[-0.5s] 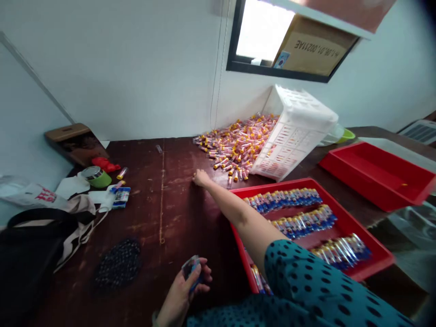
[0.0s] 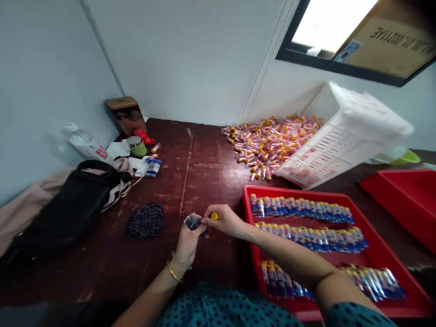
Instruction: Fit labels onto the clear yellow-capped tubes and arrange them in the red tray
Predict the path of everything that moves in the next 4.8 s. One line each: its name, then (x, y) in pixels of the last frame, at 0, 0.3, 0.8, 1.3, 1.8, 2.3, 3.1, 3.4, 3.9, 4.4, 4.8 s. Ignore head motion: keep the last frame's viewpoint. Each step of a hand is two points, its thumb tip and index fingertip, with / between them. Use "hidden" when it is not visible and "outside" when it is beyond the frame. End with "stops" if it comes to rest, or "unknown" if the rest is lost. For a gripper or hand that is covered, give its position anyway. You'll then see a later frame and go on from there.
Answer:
clear yellow-capped tube: (214, 216) (227, 220) (239, 223) (241, 226) (243, 229) (246, 228) (245, 243) (240, 249) (238, 254) (240, 249) (240, 249)
stack of blue label sleeves: (193, 223) (205, 235) (208, 244) (211, 244) (212, 245) (214, 248) (219, 250) (226, 251) (228, 251) (229, 246) (229, 246)
left hand: (208, 221)/(201, 218) (218, 238)/(216, 236) (225, 252)/(215, 247) (226, 248)/(220, 248) (230, 258)/(220, 251) (233, 261)/(224, 256) (238, 263)/(228, 255) (241, 257)/(240, 254) (244, 256)/(242, 254) (243, 249)/(244, 243) (243, 250)/(244, 246)
right hand: (203, 221)/(207, 219) (216, 224)/(218, 222) (246, 218)/(239, 206) (233, 236)/(235, 241) (250, 223)/(245, 211) (253, 225)/(252, 214) (250, 239)/(253, 228) (242, 247)/(243, 240) (242, 251)/(240, 249) (234, 276)/(245, 228) (234, 273)/(244, 229)

